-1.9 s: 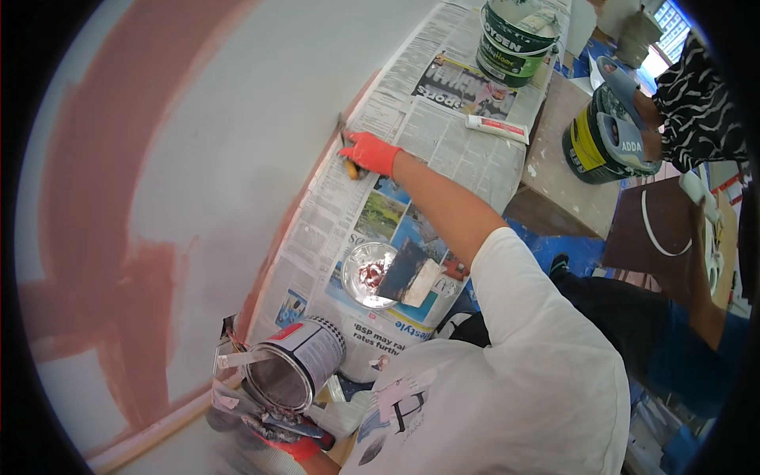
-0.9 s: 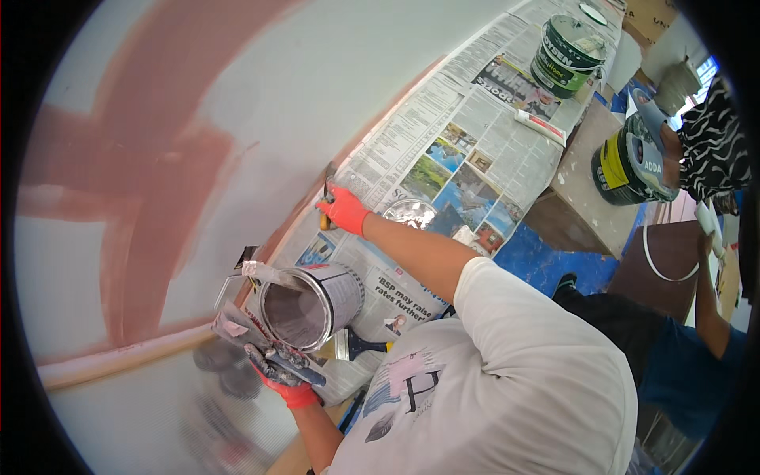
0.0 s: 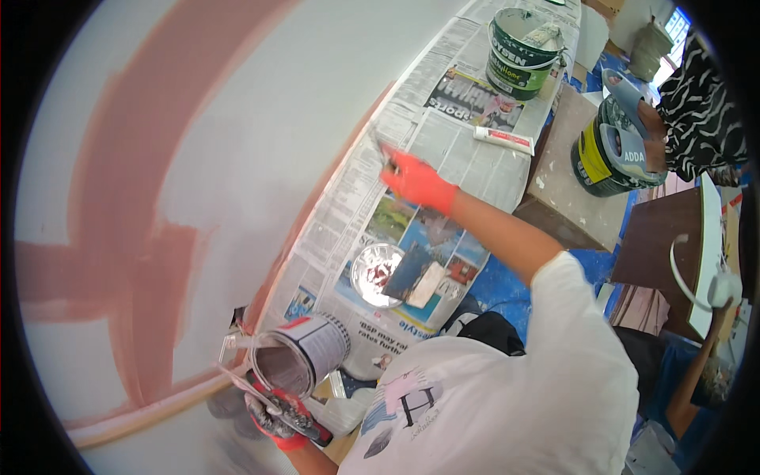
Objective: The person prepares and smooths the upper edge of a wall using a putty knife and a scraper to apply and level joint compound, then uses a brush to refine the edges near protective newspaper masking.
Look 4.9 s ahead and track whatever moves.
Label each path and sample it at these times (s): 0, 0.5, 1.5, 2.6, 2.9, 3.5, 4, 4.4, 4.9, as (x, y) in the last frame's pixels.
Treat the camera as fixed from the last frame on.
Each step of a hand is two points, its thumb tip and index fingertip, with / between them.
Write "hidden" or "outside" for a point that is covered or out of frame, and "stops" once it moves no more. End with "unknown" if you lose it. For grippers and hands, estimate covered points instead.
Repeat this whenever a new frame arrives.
narrow putty knife with yellow handle: (385, 154) (387, 101) (303, 241) (431, 290) (435, 298) (423, 304) (457, 72) (440, 48) (430, 48)
wide metal scraper with dark handle: (259, 395) (253, 404) (259, 396) (322, 304) (340, 321) (370, 330) (327, 319) (327, 285) (339, 270)
left hand: (253, 403)/(265, 388) (245, 415)/(269, 403) (247, 402)/(269, 404) (338, 340)/(324, 317) (344, 370)/(336, 350) (371, 374)/(355, 361) (342, 360)/(328, 343) (343, 316)/(331, 309) (355, 296)/(351, 293)
right hand: (388, 176)/(383, 147) (379, 106)/(388, 94) (294, 253)/(303, 230) (463, 316)/(427, 289) (465, 312)/(440, 298) (460, 319)/(426, 316) (453, 81)/(450, 75) (437, 51)/(441, 48) (423, 62)/(425, 54)

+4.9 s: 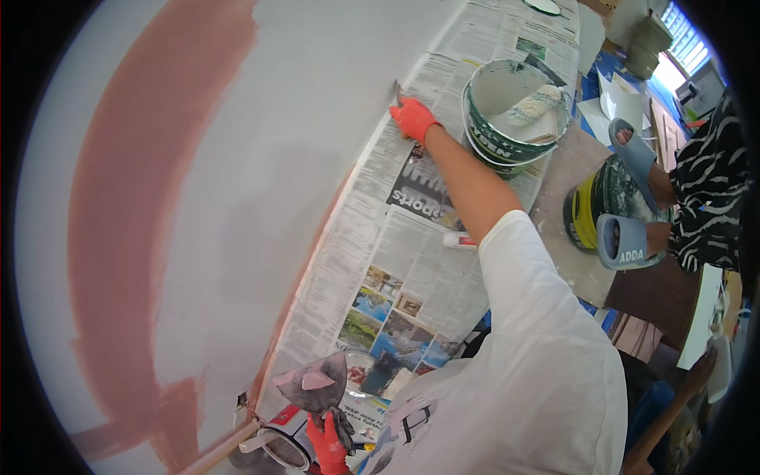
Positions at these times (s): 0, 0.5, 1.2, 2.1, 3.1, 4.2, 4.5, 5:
narrow putty knife with yellow handle: (399, 100) (412, 98) (379, 137) (404, 101) (398, 103) (347, 202) (407, 96) (365, 158)
wide metal scraper with dark handle: (315, 389) (318, 378) (319, 378) (316, 367) (316, 373) (304, 360) stops
left hand: (330, 414)/(328, 407) (332, 405)/(328, 398) (329, 406)/(329, 400) (329, 395)/(326, 390) (330, 404)/(325, 396) (312, 397)/(303, 382) stops
right hand: (391, 121)/(394, 107) (407, 104)/(413, 97) (376, 164)/(372, 142) (395, 106)/(398, 101) (393, 112)/(396, 105) (342, 203)/(347, 190) (401, 104)/(405, 97) (356, 167)/(365, 157)

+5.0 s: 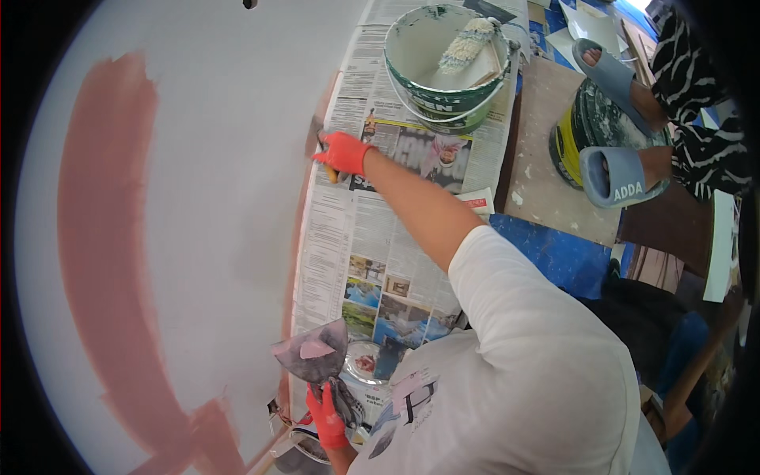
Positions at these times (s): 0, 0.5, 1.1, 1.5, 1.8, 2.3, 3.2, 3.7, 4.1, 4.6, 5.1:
narrow putty knife with yellow handle: (323, 148) (318, 205) (336, 100) (321, 186) (312, 267) (319, 210) (322, 153) (351, 84) (341, 87) (316, 181) (332, 289)
wide metal scraper with dark handle: (313, 357) (314, 353) (319, 367) (315, 355) (323, 374) (277, 403) (300, 365) (308, 375) (310, 378) (310, 377) (327, 382)
left hand: (329, 390)/(318, 375) (330, 388)/(317, 373) (335, 397)/(323, 387) (336, 392)/(321, 376) (314, 393)/(325, 358) (274, 416)/(285, 409) (301, 393)/(305, 378) (310, 403)/(319, 392) (315, 405)/(324, 399) (315, 404)/(322, 393) (321, 403)/(332, 399)
right hand: (315, 160)/(323, 147) (312, 219)/(313, 195) (335, 119)/(328, 107) (316, 196)/(319, 182) (330, 287)/(298, 265) (339, 232)/(310, 208) (322, 167)/(324, 154) (347, 97)/(352, 81) (334, 96)/(339, 87) (309, 193)/(316, 173) (349, 303)/(316, 285)

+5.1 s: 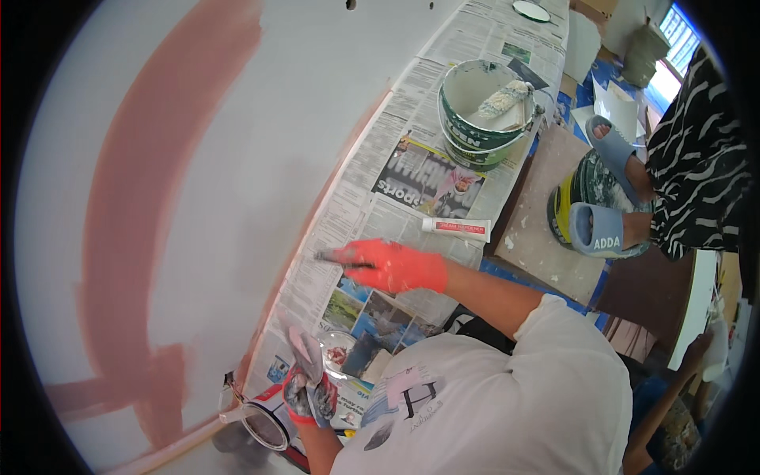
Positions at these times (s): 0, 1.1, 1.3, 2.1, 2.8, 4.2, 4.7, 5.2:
narrow putty knife with yellow handle: (342, 260) (403, 99) (397, 89) (406, 320) (380, 361) (406, 320) (341, 441) outside
wide metal scraper with dark handle: (304, 354) (302, 326) (299, 328) (306, 306) (338, 347) (353, 322) (296, 434) outside
paint brush with blue and yellow handle: hidden hidden hidden hidden hidden (303, 451) (312, 465) outside
left hand: (292, 373)/(304, 372) (295, 346)/(311, 340) (295, 352)/(311, 334) (315, 348)/(316, 330) (346, 383)/(337, 362) (365, 375)/(344, 352) (316, 463)/(316, 456) outside/(303, 474)
right hand: (353, 277)/(328, 253) (396, 107)/(408, 96) (392, 96)/(397, 86) (422, 330)/(399, 314) (385, 365)/(363, 340) (408, 303)/(389, 297) (340, 409)/(330, 400) (331, 474)/(319, 468)

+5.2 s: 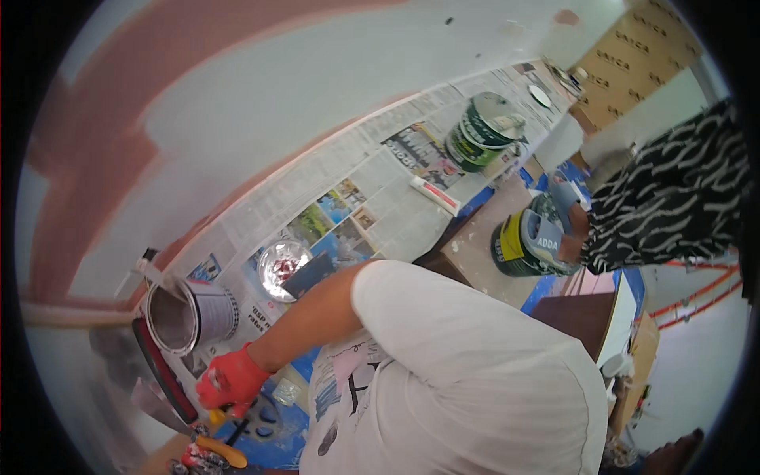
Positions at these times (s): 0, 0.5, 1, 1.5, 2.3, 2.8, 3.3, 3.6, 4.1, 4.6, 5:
narrow putty knife with yellow handle: (199, 441) (272, 252) (380, 163) (393, 150) (384, 161) (452, 101) (423, 136) (302, 210) (218, 408) (272, 323) (394, 232)
wide metal scraper with dark handle: (164, 412) (203, 255) (338, 131) (357, 115) (353, 129) (429, 73) (394, 98) (242, 178) (175, 446) (206, 327) (372, 172)
paint brush with blue and yellow handle: (220, 410) (518, 30) (475, 67) (476, 71) (480, 83) (523, 111) hidden hidden hidden (519, 118) (519, 118)
green paint bucket with roller: (484, 132) (484, 132) (484, 132) (484, 132) (484, 132) (484, 132) (494, 129) (480, 116) (327, 148) (299, 174) (295, 182)
left hand: (179, 415)/(190, 408) (217, 281)/(239, 272) (357, 147)/(356, 156) (376, 127)/(371, 142) (363, 136)/(347, 143) (426, 75)/(435, 91) (387, 122)/(401, 133) (245, 228)/(262, 213) (209, 468)/(216, 455) (227, 371)/(244, 345) (349, 215)/(353, 205)
right hand: (232, 413)/(219, 401) (533, 28)/(525, 15) (474, 76)/(472, 73) (474, 80)/(471, 76) (489, 83)/(484, 82) (522, 114)/(517, 102) (515, 117)/(503, 114) (510, 95)/(497, 86) (369, 88)/(343, 90) (334, 125)/(322, 121) (418, 223)/(403, 190)

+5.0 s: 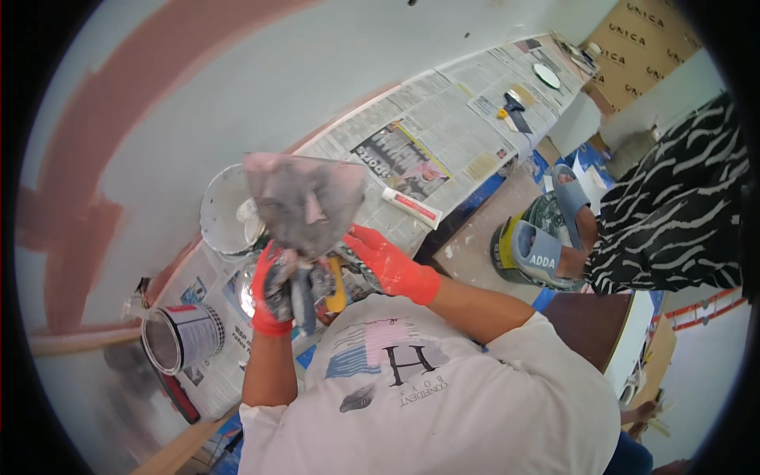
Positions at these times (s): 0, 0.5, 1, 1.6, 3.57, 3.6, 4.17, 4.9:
narrow putty knife with yellow handle: (334, 271) (441, 191) (414, 187) (466, 86) (443, 72) (441, 72) (412, 86) (442, 77)
wide metal scraper with dark handle: (305, 208) (338, 173) (349, 186) (330, 213) (332, 237) (333, 236) (330, 228) (332, 235)
left hand: (281, 261)/(290, 246) (324, 232)/(330, 207) (342, 227)/(335, 209) (328, 250)/(321, 237) (334, 259)/(332, 253) (335, 260)/(333, 253) (327, 255)/(326, 250) (329, 265)/(328, 250)
right hand: (348, 267)/(326, 234) (454, 210)/(442, 179) (431, 204)/(407, 184) (464, 87)/(463, 86) (443, 84)/(442, 75) (441, 87)/(438, 77) (403, 85)/(408, 88) (438, 81)/(439, 75)

